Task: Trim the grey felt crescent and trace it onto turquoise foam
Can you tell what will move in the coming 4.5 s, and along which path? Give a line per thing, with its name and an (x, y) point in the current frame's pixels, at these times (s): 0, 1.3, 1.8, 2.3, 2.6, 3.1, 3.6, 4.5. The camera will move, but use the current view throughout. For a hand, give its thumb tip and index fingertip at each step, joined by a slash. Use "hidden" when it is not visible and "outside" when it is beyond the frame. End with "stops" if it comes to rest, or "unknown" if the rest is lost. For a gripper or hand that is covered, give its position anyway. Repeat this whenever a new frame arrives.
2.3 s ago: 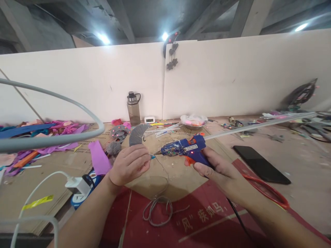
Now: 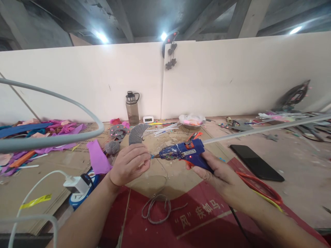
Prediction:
blue hot glue gun: (185, 151) (197, 135) (174, 151) (173, 152) (172, 152) (172, 153) (173, 152) (182, 148)
grey felt crescent with turquoise tip: (136, 136) (139, 145) (144, 154) (144, 154) (144, 154) (144, 154) (144, 154) (145, 149)
left hand: (147, 158)/(151, 158) (143, 145)/(142, 145) (146, 145)/(144, 150) (146, 146)/(145, 150) (147, 147)/(145, 150) (147, 147)/(145, 150) (146, 146)/(144, 149) (146, 146)/(144, 148)
right hand: (195, 168)/(192, 150) (199, 150)/(197, 147) (179, 165)/(175, 155) (178, 164)/(176, 159) (177, 165)/(175, 161) (178, 166)/(174, 159) (178, 165)/(176, 162) (183, 151)/(188, 154)

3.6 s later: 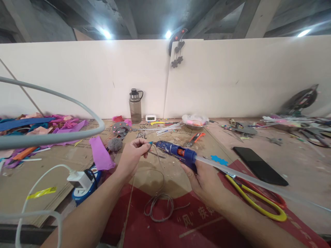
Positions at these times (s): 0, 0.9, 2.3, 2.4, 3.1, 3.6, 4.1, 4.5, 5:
blue hot glue gun: (178, 151) (185, 147) (191, 148) stops
grey felt crescent with turquoise tip: (148, 152) (149, 147) (140, 141) (139, 143) (146, 144) (152, 151) (152, 151) (154, 150) (158, 153)
left hand: (150, 144)/(148, 147) (150, 144)/(148, 146) (155, 156)/(161, 157) (155, 156)/(160, 157) (156, 154)/(163, 152) (157, 152)/(159, 150) (156, 153)/(159, 150) (159, 150)/(162, 148) (160, 148)/(160, 150)
right hand: (183, 164)/(180, 161) (186, 150)/(191, 154) (169, 158)/(166, 161) (168, 159)/(165, 162) (170, 164)/(163, 160) (170, 162)/(161, 154) (170, 165)/(160, 153) (172, 165)/(162, 150) (174, 164)/(162, 151)

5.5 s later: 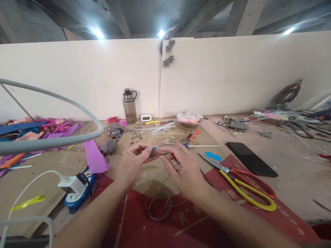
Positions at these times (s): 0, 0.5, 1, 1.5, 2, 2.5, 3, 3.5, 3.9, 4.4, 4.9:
grey felt crescent with turquoise tip: (153, 152) (155, 156) (158, 154) (157, 154) (155, 152) (150, 152) (154, 155) (155, 155) (156, 156) (152, 164) (154, 167)
left hand: (153, 147)/(152, 150) (156, 149)/(155, 152) (156, 150)/(158, 152) (158, 152)/(158, 150) (157, 149)/(155, 149) (155, 150)/(154, 150) (157, 148)/(155, 150) (157, 148)/(154, 152) (158, 150)/(156, 154) (159, 167)/(158, 169) (162, 169)/(164, 173)
right hand: (164, 157)/(159, 153) (161, 151)/(163, 157) (162, 150)/(167, 156) (163, 150)/(168, 156) (163, 152)/(162, 153) (161, 157)/(154, 154) (165, 157)/(156, 154) (162, 152)/(162, 154) (160, 153)/(161, 155) (163, 162)/(164, 165) (165, 164)/(166, 167)

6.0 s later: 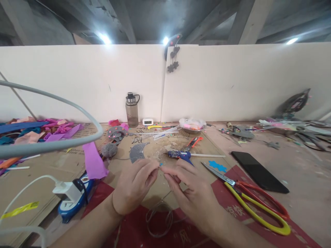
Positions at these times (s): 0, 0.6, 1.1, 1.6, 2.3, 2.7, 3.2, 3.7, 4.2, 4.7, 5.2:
grey felt crescent with turquoise tip: (137, 153) (147, 164) (147, 164) (146, 163) (145, 163) (146, 162) (152, 164) (155, 166) (157, 165) stops
left hand: (153, 169)/(160, 165) (152, 163)/(156, 162) (154, 163)/(155, 162) (152, 163)/(154, 162) (151, 163)/(155, 161) (151, 163)/(153, 162) (153, 158)/(152, 163) (157, 158)/(155, 164) (158, 158)/(158, 163) (158, 160)/(158, 159) (158, 161)/(161, 161)
right hand: (169, 176)/(159, 172) (168, 179)/(156, 166) (167, 179)/(156, 164) (167, 177)/(155, 165) (166, 182)/(156, 165) (166, 181)/(155, 163) (165, 180)/(155, 163) (165, 163)/(164, 170) (163, 164)/(165, 170) (159, 167)/(161, 173) (159, 166)/(163, 174)

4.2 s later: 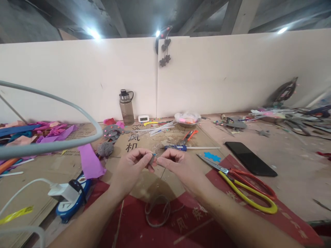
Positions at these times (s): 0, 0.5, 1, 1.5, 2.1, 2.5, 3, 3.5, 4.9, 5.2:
grey felt crescent with turquoise tip: (152, 161) (152, 161) (153, 162) (154, 169) (152, 162) (149, 163) (146, 163) (145, 161) (150, 169) (150, 171)
left hand: (152, 154)/(153, 158) (153, 155)/(153, 155) (153, 157)/(156, 156) (152, 155)/(150, 157) (153, 163)/(156, 164) (150, 162)/(152, 162) (148, 162)/(151, 162) (149, 160)/(152, 161) (155, 166)/(154, 170) (151, 170)/(157, 173)
right hand: (157, 159)/(160, 165) (153, 162)/(155, 168) (153, 161)/(158, 168) (157, 158)/(159, 164) (163, 156)/(163, 160) (161, 163)/(158, 167) (159, 168)/(154, 166) (160, 170)/(152, 163) (157, 162)/(158, 167) (159, 163)/(161, 168)

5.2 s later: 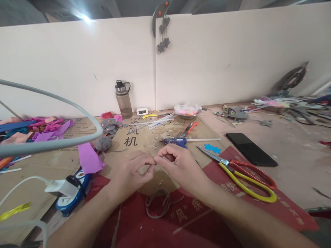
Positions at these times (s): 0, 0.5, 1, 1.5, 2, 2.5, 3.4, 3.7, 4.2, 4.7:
grey felt crescent with turquoise tip: (148, 165) (122, 147) (121, 146) (140, 156) (143, 160) (143, 160) (143, 158) (145, 159) (145, 160) (141, 157)
left hand: (149, 165)/(155, 168) (143, 162)/(149, 165) (139, 160)/(144, 160) (142, 155)/(145, 157) (144, 156)/(145, 159) (145, 153)/(143, 158) (150, 158)/(150, 159) (147, 154)/(148, 159) stops
right hand: (157, 157)/(159, 162) (157, 168)/(149, 168) (155, 174)/(143, 165) (158, 174)/(143, 159) (163, 168)/(144, 161) (157, 164)/(151, 161) (158, 164)/(149, 163) (159, 169)/(147, 159) (159, 163)/(152, 162) (158, 162)/(151, 161)

